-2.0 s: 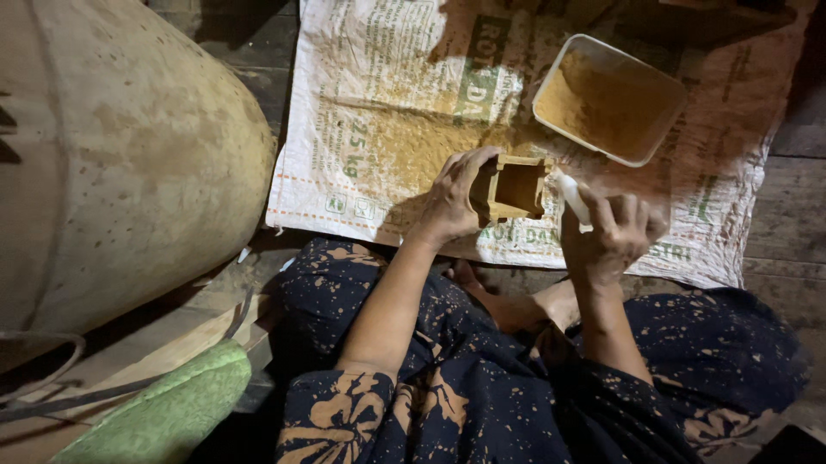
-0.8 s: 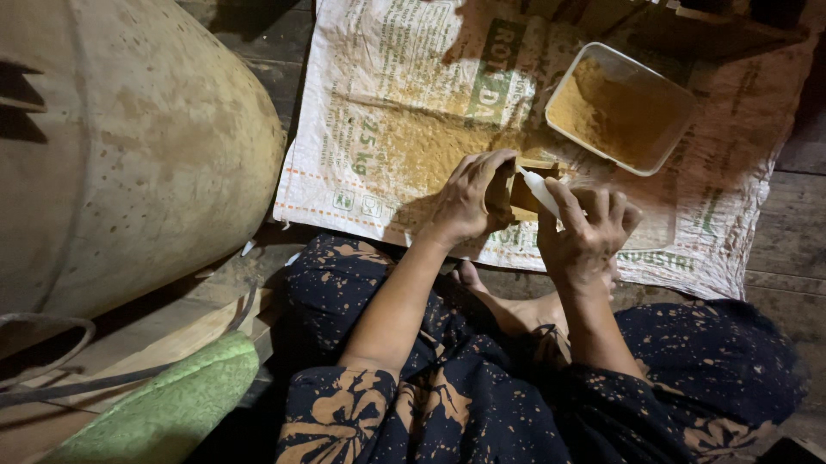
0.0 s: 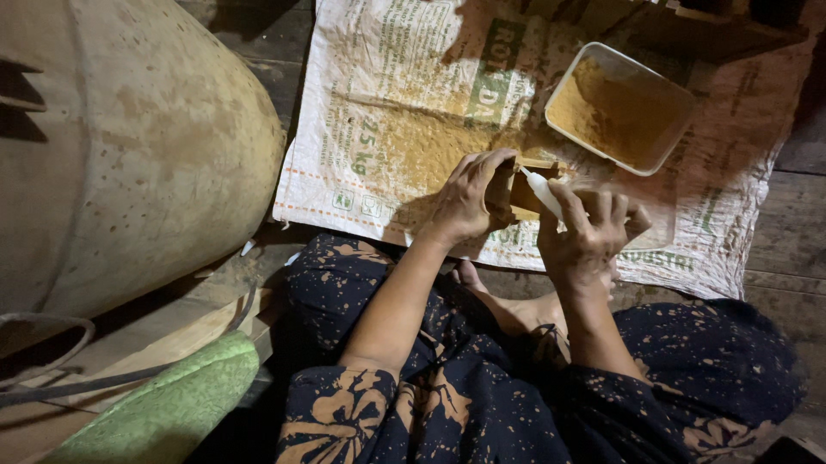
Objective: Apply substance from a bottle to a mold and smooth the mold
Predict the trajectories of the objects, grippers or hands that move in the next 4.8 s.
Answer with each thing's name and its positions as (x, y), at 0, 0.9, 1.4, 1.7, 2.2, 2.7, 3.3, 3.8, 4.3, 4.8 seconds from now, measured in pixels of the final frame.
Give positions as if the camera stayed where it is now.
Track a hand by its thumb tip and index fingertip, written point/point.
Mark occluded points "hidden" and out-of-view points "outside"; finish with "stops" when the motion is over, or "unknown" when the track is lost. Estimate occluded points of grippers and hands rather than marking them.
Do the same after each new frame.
square wooden mold: (521, 192) (521, 180) (525, 188) (525, 188) (489, 149) (488, 26) (516, 48) stops
square wooden mold: hidden hidden hidden hidden outside outside outside outside outside (368, 150)
small white glue bottle: (545, 196) (548, 229) (542, 229) (541, 230) (601, 233) (611, 228) (610, 219) (636, 216) (636, 185) (625, 167)
left hand: (508, 211)/(509, 155) (501, 209)/(501, 146) (498, 204)/(509, 152) (494, 203)/(508, 153) (500, 181)/(450, 112) (497, 68)/outside (489, 43)/outside outside outside (365, 161)/(348, 151)
right hand: (551, 197)/(546, 186) (548, 229)/(556, 219) (541, 231)/(544, 220) (546, 232)/(546, 220) (589, 235)/(609, 227) (603, 228)/(620, 223) (602, 218)/(619, 216) (629, 207)/(638, 204) (629, 193)/(638, 177) (618, 173)/(639, 161)

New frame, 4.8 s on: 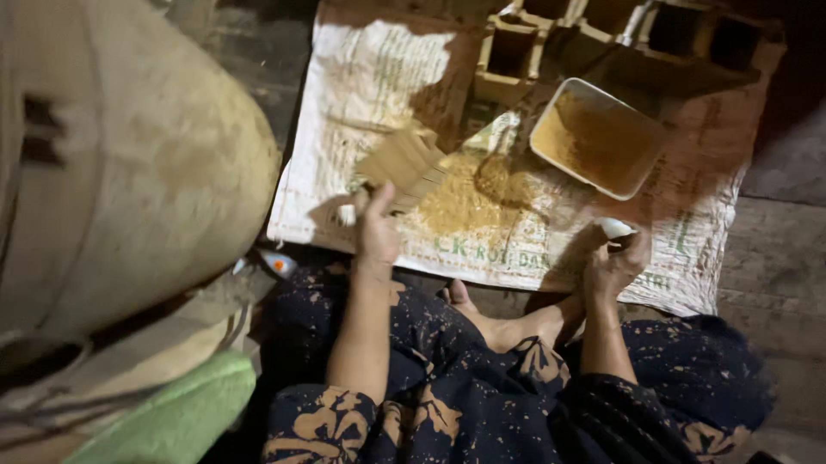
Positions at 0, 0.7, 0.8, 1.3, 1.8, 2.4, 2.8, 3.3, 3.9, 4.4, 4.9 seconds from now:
square wooden mold: (403, 168) (479, 218) (482, 216) (489, 240) (488, 243) (494, 239) stops
small white glue bottle: (616, 229) (617, 253) (618, 256) (619, 274) stops
left hand: (396, 178)/(376, 167) (469, 222)/(442, 198) (472, 223)/(445, 197) (478, 234)/(456, 217) (480, 241)/(466, 227) (490, 255)/(476, 240) (481, 251)/(469, 237) (481, 249)/(469, 234) (486, 250)/(472, 235) (483, 249)/(473, 236) (492, 255)/(467, 249)
right hand: (609, 233)/(629, 225) (585, 204)/(594, 196) (595, 207)/(601, 203) (536, 247)/(540, 243) (522, 250)/(537, 238) (521, 245)/(531, 232) (520, 246)/(530, 236) (524, 248)/(531, 237) (517, 245)/(534, 235) (550, 226)/(564, 215) (601, 215)/(602, 227)

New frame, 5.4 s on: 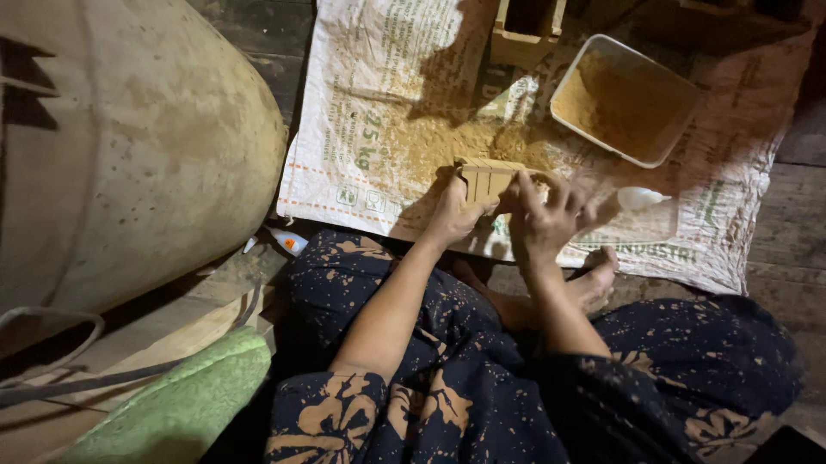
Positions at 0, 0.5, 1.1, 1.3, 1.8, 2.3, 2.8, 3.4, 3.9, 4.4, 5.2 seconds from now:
left hand: (494, 206)/(481, 187) (479, 209)/(475, 180) (480, 207)/(476, 182) (484, 201)/(480, 173) (496, 203)/(477, 188) (488, 209)/(477, 186) (479, 211)/(473, 191) (483, 210)/(471, 189) (501, 215)/(478, 194) (477, 213)/(469, 200) (483, 214)/(477, 176)
right hand: (520, 181)/(524, 177) (493, 197)/(506, 173) (495, 197)/(507, 174) (490, 200)/(499, 174) (620, 126)/(613, 132) (546, 183)/(549, 181) (538, 191)/(536, 180) (555, 204)/(544, 193) (627, 128)/(624, 135) (502, 177)/(500, 180) (476, 198)/(478, 176)

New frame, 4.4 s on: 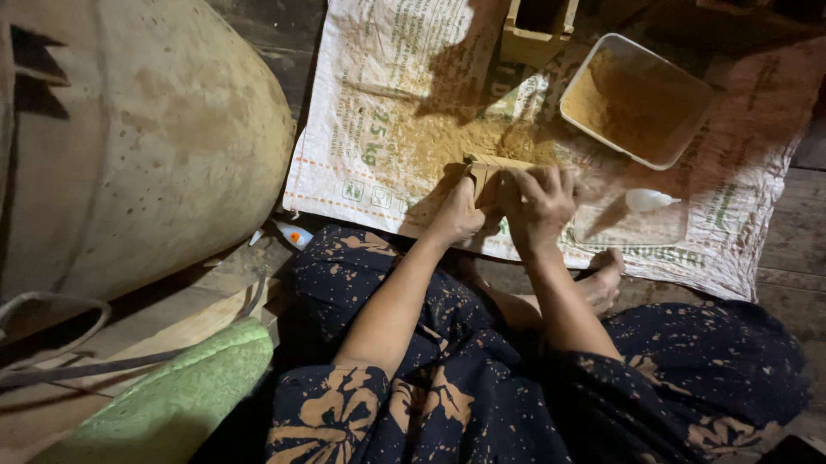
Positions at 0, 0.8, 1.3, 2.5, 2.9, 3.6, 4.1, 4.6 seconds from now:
left hand: (485, 212)/(477, 198) (491, 212)/(486, 174) (506, 212)/(488, 189) (491, 223)/(490, 181) (508, 208)/(488, 189) (490, 216)/(481, 197) (485, 219)/(480, 181) (507, 217)/(486, 195)
right hand: (510, 176)/(509, 179) (484, 196)/(487, 174) (613, 124)/(625, 130) (496, 161)/(498, 146) (610, 114)/(621, 113) (510, 173)/(517, 169) (506, 165)/(511, 147) (607, 123)/(640, 136)

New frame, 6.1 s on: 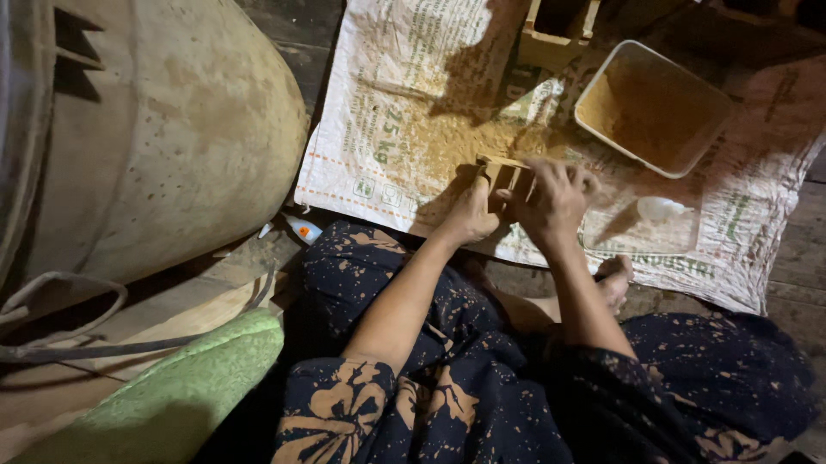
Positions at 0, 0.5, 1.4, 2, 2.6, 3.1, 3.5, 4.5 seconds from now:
left hand: (495, 220)/(493, 180) (494, 223)/(487, 173) (497, 220)/(487, 172) (490, 220)/(489, 178) (516, 217)/(488, 201) (502, 224)/(484, 176) (507, 227)/(491, 194) (494, 219)/(486, 184)
right hand: (511, 186)/(517, 168) (515, 153)/(522, 146) (530, 176)/(524, 169) (507, 160)/(513, 149) (621, 134)/(639, 149) (532, 181)/(537, 176) (540, 170)/(545, 159) (525, 169)/(527, 166)

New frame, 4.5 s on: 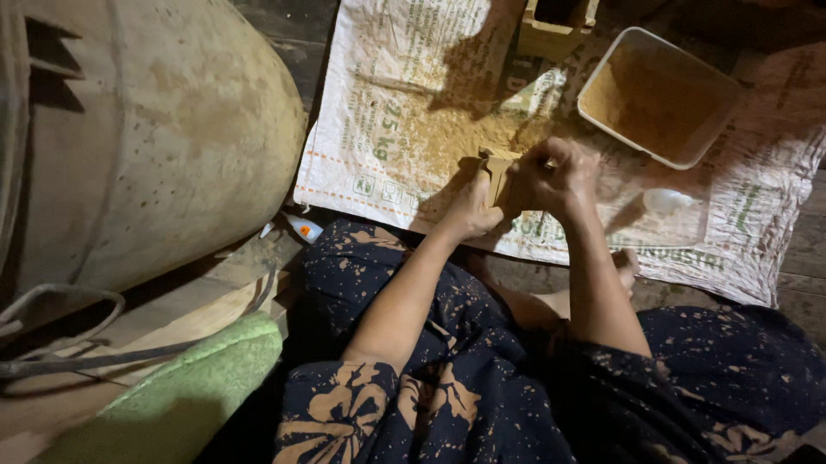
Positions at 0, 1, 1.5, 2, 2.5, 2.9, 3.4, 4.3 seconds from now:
small white glue bottle: (665, 200) (665, 200) (653, 199) (526, 197) (512, 195) (510, 196) (518, 198) (541, 196)
left hand: (496, 215)/(488, 179) (524, 214)/(498, 181) (525, 220)/(501, 185) (527, 216)/(505, 189) (523, 216)/(503, 171) (532, 214)/(509, 163) (516, 220)/(500, 173) (504, 218)/(499, 176)
right hand: (526, 164)/(528, 160) (648, 198)/(710, 210) (639, 190)/(650, 186) (528, 202)/(537, 192) (514, 199)/(522, 192) (516, 199)/(516, 191) (525, 203)/(525, 193) (542, 201)/(547, 194)

